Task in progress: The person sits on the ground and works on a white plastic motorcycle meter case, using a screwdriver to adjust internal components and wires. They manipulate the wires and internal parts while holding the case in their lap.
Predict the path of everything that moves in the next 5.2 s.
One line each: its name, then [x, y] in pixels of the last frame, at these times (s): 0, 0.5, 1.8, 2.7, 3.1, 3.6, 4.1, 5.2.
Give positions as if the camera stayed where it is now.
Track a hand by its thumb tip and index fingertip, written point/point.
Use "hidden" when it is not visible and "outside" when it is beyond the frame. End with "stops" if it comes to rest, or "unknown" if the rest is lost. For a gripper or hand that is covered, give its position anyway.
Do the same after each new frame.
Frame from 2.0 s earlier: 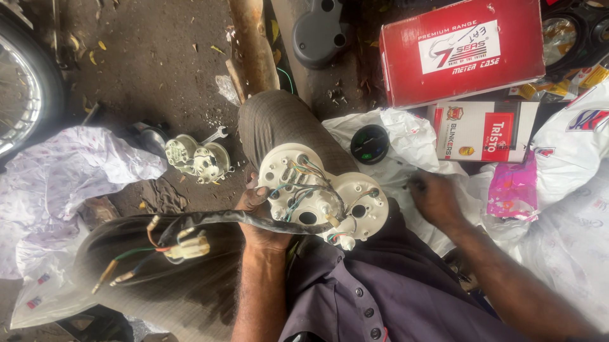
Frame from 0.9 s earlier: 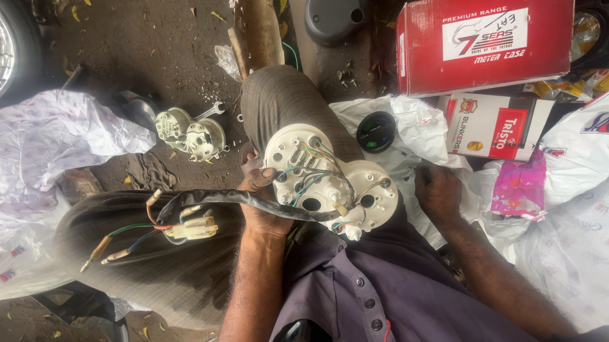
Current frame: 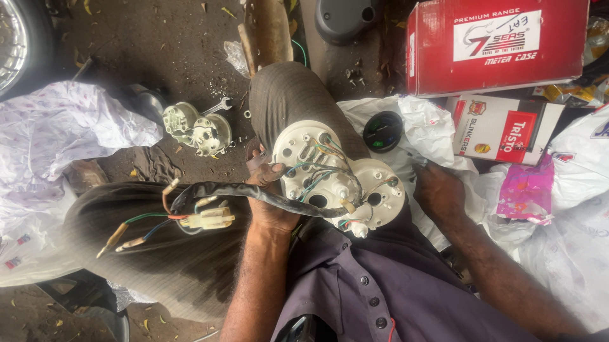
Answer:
white plastic meter case with wiring harness: [337, 181] [344, 177] [351, 178] [357, 178] [345, 188] [354, 179] [351, 182] [342, 190]
small brass screw: hidden hidden [425, 159] [434, 167] [400, 169] [381, 173] [360, 178] hidden
left hand: [282, 169]/[295, 144] [287, 164]/[304, 146] [283, 165]/[310, 154] [288, 161]/[306, 156] [297, 179]/[315, 155] [290, 159]/[314, 157] [299, 163]/[319, 156] [311, 175]/[325, 160]
right hand: [423, 177]/[415, 165] [423, 177]/[420, 170] [431, 165]/[429, 159] [441, 175]/[439, 166] [432, 187]/[422, 181] [405, 188]/[389, 175] [370, 180]/[369, 170] [351, 183]/[350, 176]

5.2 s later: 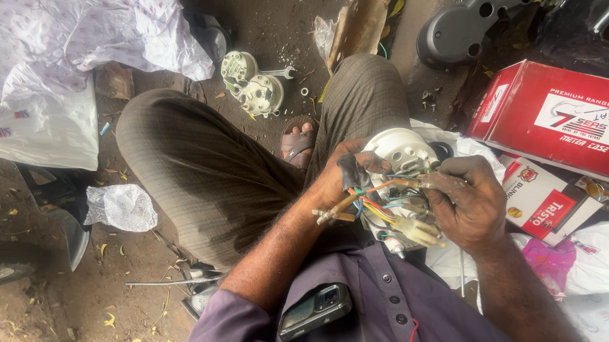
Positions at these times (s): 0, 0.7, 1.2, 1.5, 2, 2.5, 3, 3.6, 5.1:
white plastic meter case with wiring harness: [400, 188] [400, 189] [398, 190] [398, 190] [398, 192] [384, 184] [402, 184] [405, 184] [399, 192]
green-handled screwdriver: [462, 255] [462, 255] [462, 255] hidden hidden hidden [470, 221] [581, 270] [527, 231]
left hand: [380, 163]/[391, 156] [381, 163]/[390, 158] [372, 157]/[383, 155] [377, 163]/[388, 159] [382, 166]/[394, 157] [364, 163]/[374, 153] [356, 148]/[373, 140] [354, 126]/[373, 129] [367, 149]/[378, 150]
right hand: [420, 183]/[428, 175] [424, 189]/[428, 177] [406, 201]/[423, 179] [410, 197]/[421, 179] [412, 201]/[422, 181] [410, 186]/[425, 173] [466, 231]/[479, 222] [535, 251]/[542, 230] [480, 212]/[492, 205]

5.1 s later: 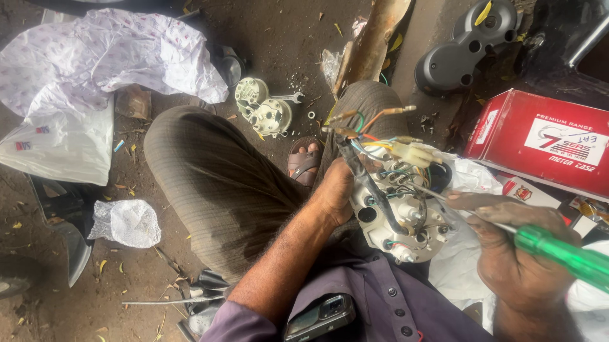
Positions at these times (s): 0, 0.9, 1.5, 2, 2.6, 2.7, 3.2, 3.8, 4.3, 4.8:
green-handled screwdriver: [519, 234] [506, 212] [501, 210] [497, 212] [569, 232] [579, 213] [519, 200] [502, 184] [503, 194] [509, 191]
left hand: [370, 163]/[380, 165] [373, 164]/[384, 165] [373, 165]/[383, 166] [372, 168]/[384, 168] [376, 169]/[382, 171] [375, 169]/[385, 169] [377, 170]/[387, 168] [376, 169]/[388, 172] [374, 168]/[388, 169] [379, 172]/[387, 168]
right hand: [476, 214]/[486, 208] [448, 202]/[465, 190] [440, 197]/[449, 189] [432, 201]/[449, 189] [494, 209]/[503, 195] [503, 195]/[517, 185] [458, 189]/[472, 185] [440, 178]/[452, 174] [442, 183]/[453, 182] [442, 190]/[455, 179]

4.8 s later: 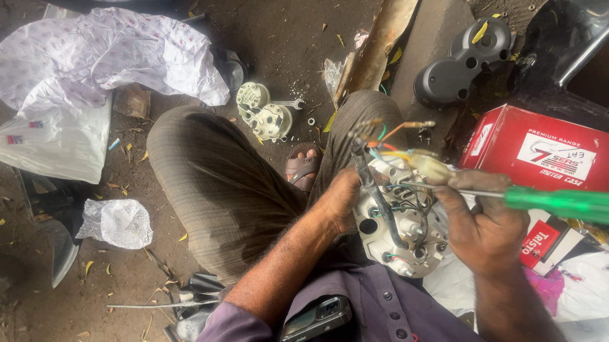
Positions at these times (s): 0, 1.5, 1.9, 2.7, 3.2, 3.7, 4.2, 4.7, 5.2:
white plastic meter case with wiring harness: [400, 215] [403, 216] [400, 218] [401, 217] [401, 218] [401, 219] [392, 213] [376, 201] [379, 203]
green-handled screwdriver: [506, 196] [567, 220] [519, 212] [496, 210] [494, 202] [497, 204] [478, 199] [486, 224] [483, 233]
left hand: [380, 176]/[387, 173] [376, 171]/[386, 176] [375, 173]/[387, 177] [376, 174]/[387, 178] [378, 174]/[389, 178] [376, 174]/[386, 179] [368, 172]/[379, 174] [352, 170]/[365, 161] [361, 173]/[368, 168]
right hand: [442, 193]/[455, 183] [471, 205]/[485, 197] [446, 199]/[460, 195] [432, 202]/[448, 193] [435, 203]/[442, 187] [481, 231]/[468, 158] [530, 225]/[528, 203] [519, 257]/[544, 240] [512, 252]/[527, 231]

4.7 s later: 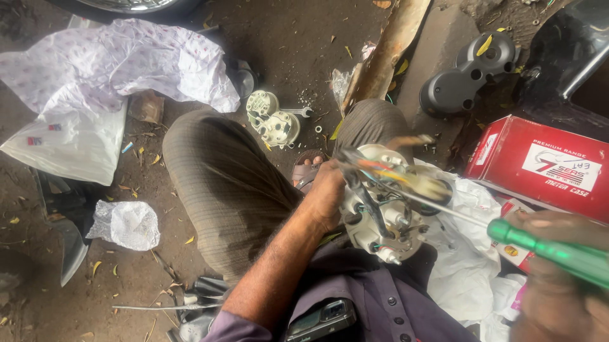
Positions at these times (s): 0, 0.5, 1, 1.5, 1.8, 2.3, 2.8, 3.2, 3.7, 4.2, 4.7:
white plastic meter case with wiring harness: [383, 204] [386, 206] [384, 205] [386, 207] [385, 208] [399, 183] [401, 178] [402, 181] [379, 166] [375, 163] [389, 167]
green-handled screwdriver: [491, 227] [488, 237] [486, 239] [498, 248] [501, 262] [521, 273] [498, 275] [477, 276] [472, 248] [465, 237] [495, 247]
left hand: [360, 173]/[373, 166] [368, 176]/[375, 172] [368, 174]/[377, 167] [375, 175]/[384, 167] [379, 177]/[385, 172] [403, 200]/[392, 158] [411, 197]/[398, 166] [407, 198]/[394, 162] [375, 171]/[372, 138] [369, 168]/[369, 138] [391, 176]/[381, 144]
right hand: [524, 259]/[548, 243] [517, 254]/[532, 235] [551, 259]/[505, 240] [525, 268]/[541, 256] [531, 276]/[536, 254] [528, 292]/[529, 276] [511, 304]/[511, 268] [489, 302]/[486, 270] [488, 269]/[482, 241] [477, 264]/[468, 234] [505, 268]/[514, 241]

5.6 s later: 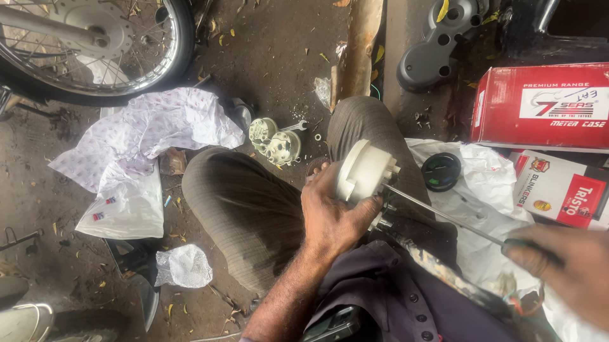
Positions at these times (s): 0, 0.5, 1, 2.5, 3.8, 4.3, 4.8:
white plastic meter case with wiring harness: [367, 184] [369, 185] [365, 184] [341, 176] [364, 188] stops
green-handled screwdriver: [503, 244] [505, 241] [500, 239] [464, 224] [487, 248] [492, 241] [499, 239]
left hand: [375, 201]/[364, 175] [375, 202]/[363, 174] [371, 200]/[360, 176] [336, 179]/[330, 154] [369, 200]/[358, 174] [368, 202]/[356, 179] [371, 205]/[359, 181]
right hand: [510, 255]/[510, 242] [508, 238]/[511, 239] [505, 249]/[512, 235] [467, 242]/[470, 211] [487, 248]/[492, 265] [493, 254]/[509, 241] [496, 256]/[515, 245]

